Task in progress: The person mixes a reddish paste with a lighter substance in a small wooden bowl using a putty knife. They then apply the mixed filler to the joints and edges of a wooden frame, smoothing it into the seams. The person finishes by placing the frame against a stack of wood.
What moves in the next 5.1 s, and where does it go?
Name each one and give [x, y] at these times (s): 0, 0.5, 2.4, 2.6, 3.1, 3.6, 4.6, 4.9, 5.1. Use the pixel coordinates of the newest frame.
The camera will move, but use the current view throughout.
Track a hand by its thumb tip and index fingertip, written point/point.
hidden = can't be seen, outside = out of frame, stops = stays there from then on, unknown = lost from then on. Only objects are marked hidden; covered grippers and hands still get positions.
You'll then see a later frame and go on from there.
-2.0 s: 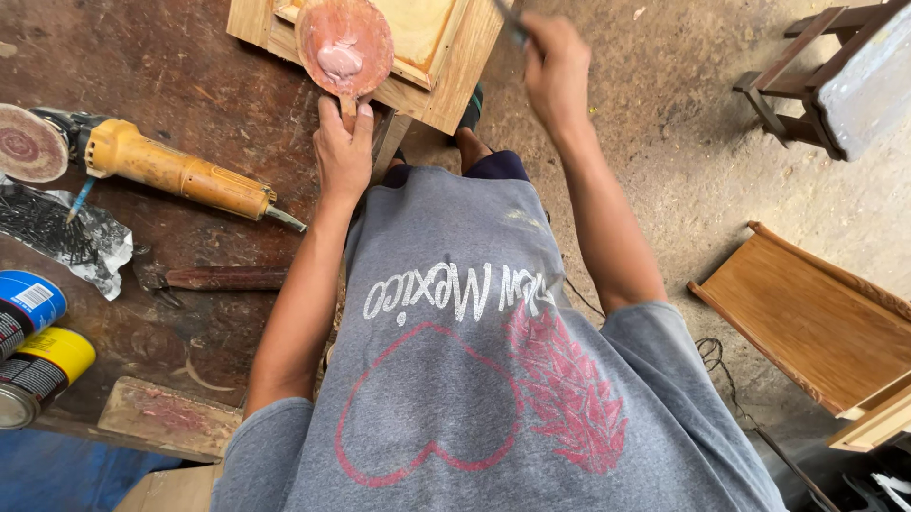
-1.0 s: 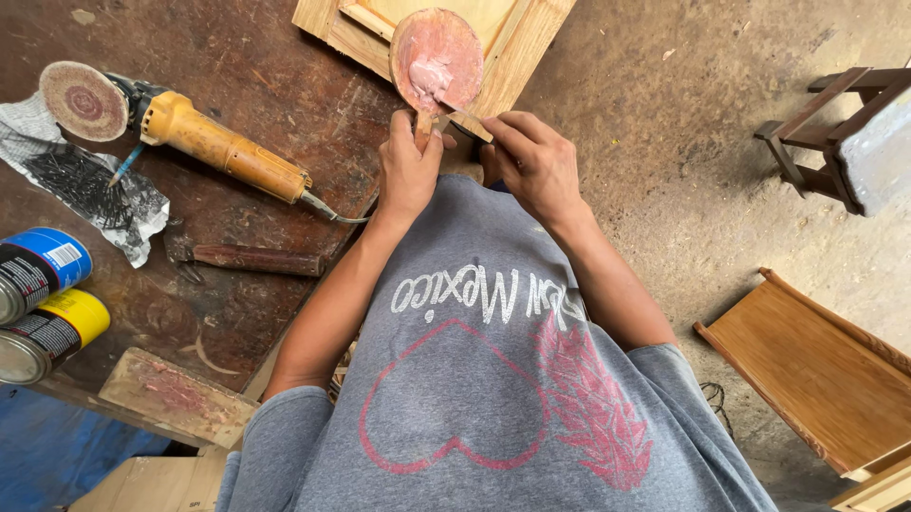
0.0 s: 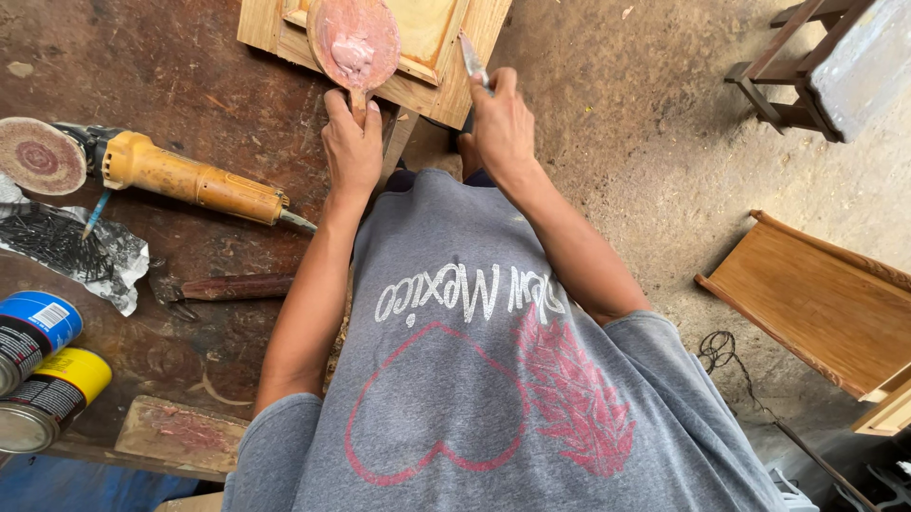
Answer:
small wooden bowl with handle and pink filler: [353, 44] [358, 42] [352, 60] [353, 55] [349, 45] [367, 56] [348, 43] [357, 47] [361, 49]
putty knife with dark handle: [475, 68] [484, 74] hidden [485, 96] [466, 111] [400, 104] [466, 70] [466, 67] [458, 73]
left hand: [373, 102]/[354, 105] [373, 102]/[355, 104] [370, 103]/[352, 110] [370, 97]/[352, 104] [367, 105]/[351, 108] [379, 126]/[363, 124] [360, 97]/[340, 98] [365, 101]/[348, 103] [368, 101]/[349, 103]

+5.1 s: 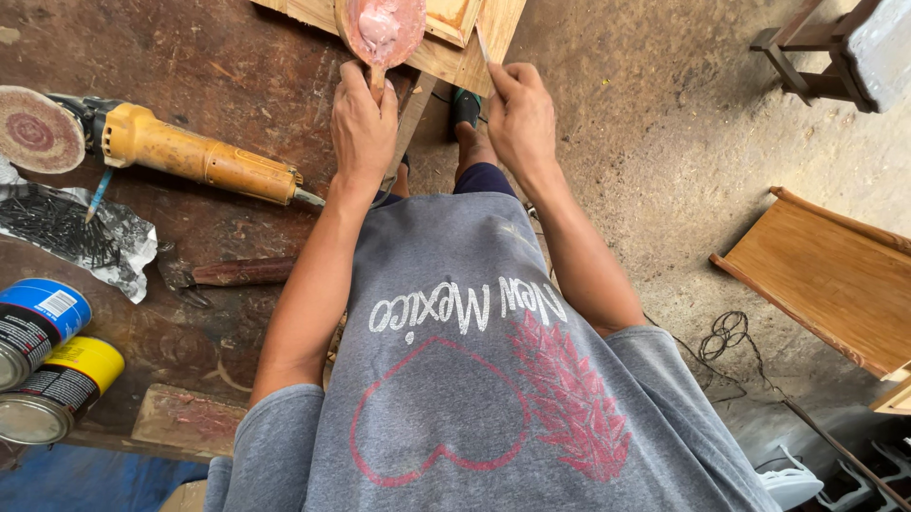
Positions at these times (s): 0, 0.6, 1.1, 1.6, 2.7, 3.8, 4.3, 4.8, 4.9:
small wooden bowl with handle and pink filler: [382, 24] [377, 27] [378, 29] [376, 31] [377, 33] [405, 74] stops
putty knife with dark handle: [485, 54] [470, 76] [480, 64] [472, 80] [516, 31] [535, 60] [571, 26] [570, 17] [575, 28]
left hand: [387, 81]/[367, 83] [388, 79]/[367, 81] [387, 80]/[367, 82] [388, 80]/[367, 82] [387, 79]/[365, 79] [397, 97]/[376, 81] stops
right hand: [495, 88]/[492, 65] [470, 117]/[471, 93] [485, 99]/[485, 73] [473, 121]/[474, 97] [514, 60]/[517, 30] [544, 66]/[519, 60] [573, 29]/[544, 28] [570, 19]/[543, 20] [570, 31]/[547, 32]

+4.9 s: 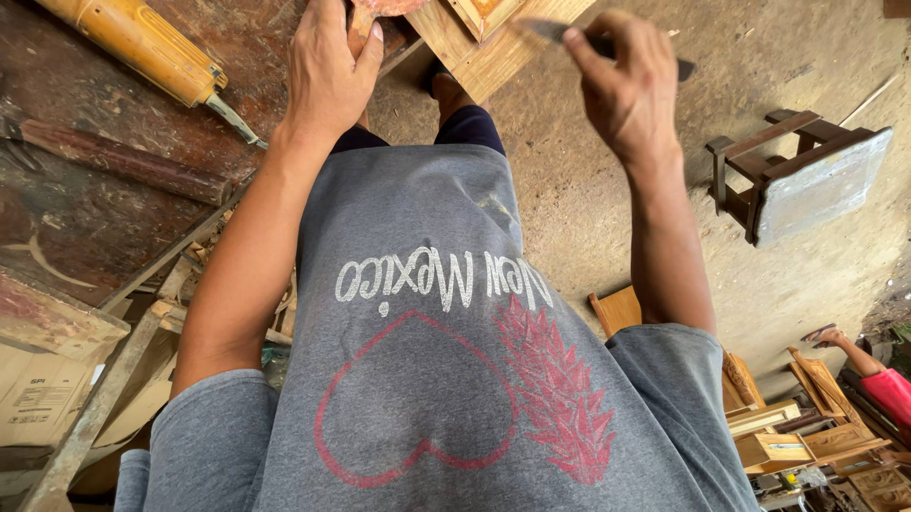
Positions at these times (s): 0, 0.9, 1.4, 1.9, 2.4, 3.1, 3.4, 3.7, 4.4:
small wooden bowl with handle and pink filler: [389, 6] [367, 6] outside outside outside [297, 49] [420, 35] outside outside
putty knife with dark handle: [591, 43] [549, 31] [495, 52] [513, 81] [465, 63] [585, 33] outside outside outside
wooden framed door panel: [484, 23] [484, 23] [484, 23] [484, 23] outside outside outside outside outside
left hand: [372, 25]/outside [372, 12]/outside [365, 6]/outside unknown
right hand: [584, 43]/[563, 32] [571, 52]/[565, 26] [527, 83]/[520, 46] [498, 85]/[501, 77] [427, 71]/[441, 48] [565, 63]/[569, 43] outside outside [713, 26]/outside

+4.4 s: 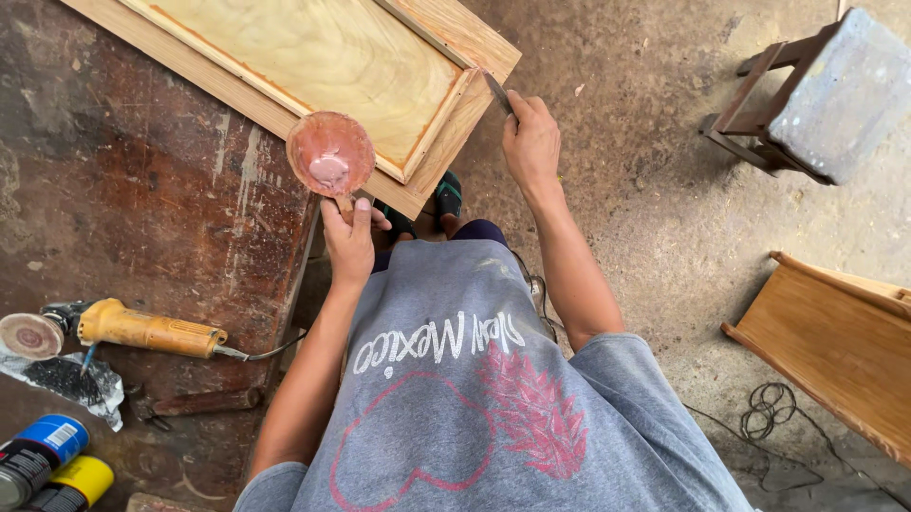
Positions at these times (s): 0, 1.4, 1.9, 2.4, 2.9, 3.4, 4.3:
small wooden bowl with handle and pink filler: [330, 155] [405, 115] [387, 1] [407, 19] [402, 24] stops
putty knife with dark handle: [501, 98] [430, 170] [515, 107] [509, 82] [512, 80] [493, 109] [514, 81]
left hand: [361, 199]/[354, 200] [409, 171]/[391, 168] [387, 64]/[366, 56] [388, 72]/[366, 40] [384, 77]/[355, 38] stops
right hand: [514, 113]/[511, 90] [448, 191]/[437, 170] [515, 124]/[521, 105] [508, 112]/[510, 91] [517, 109]/[516, 87] [492, 133]/[491, 115] [522, 110]/[521, 86]

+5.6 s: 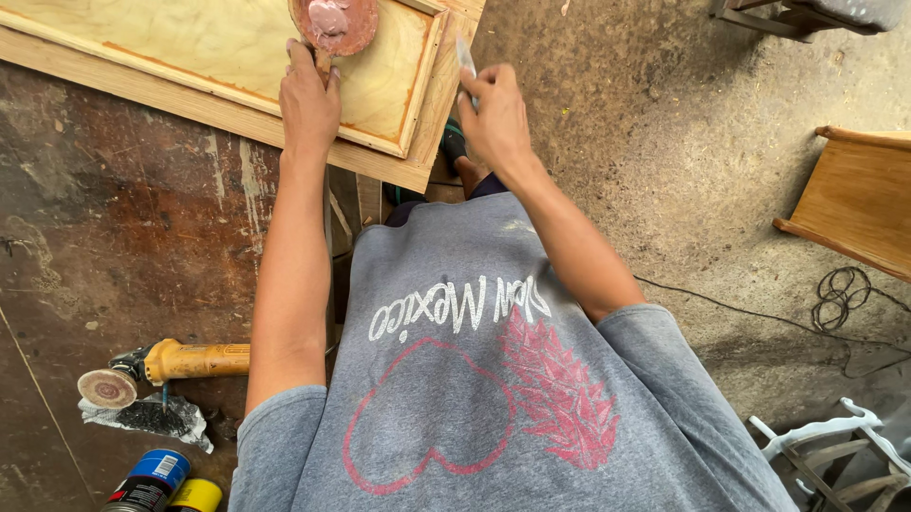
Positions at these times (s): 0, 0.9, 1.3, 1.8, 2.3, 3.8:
small wooden bowl with handle and pink filler: [333, 18] [338, 31] [340, 39] [341, 44] [342, 42] [327, 73]
putty knife with dark handle: [467, 63] [484, 45] [468, 89] [461, 93] [464, 84] [452, 76]
left hand: [332, 70]/[295, 41] [332, 71]/[295, 41] [333, 71]/[298, 42] [334, 69]/[309, 51] [335, 69]/[311, 52] [335, 72]/[319, 65]
right hand: [457, 101]/[458, 78] [506, 63]/[494, 40] [493, 88]/[480, 68] [482, 107]/[473, 88] [466, 110]/[460, 87] [461, 105]/[453, 80]

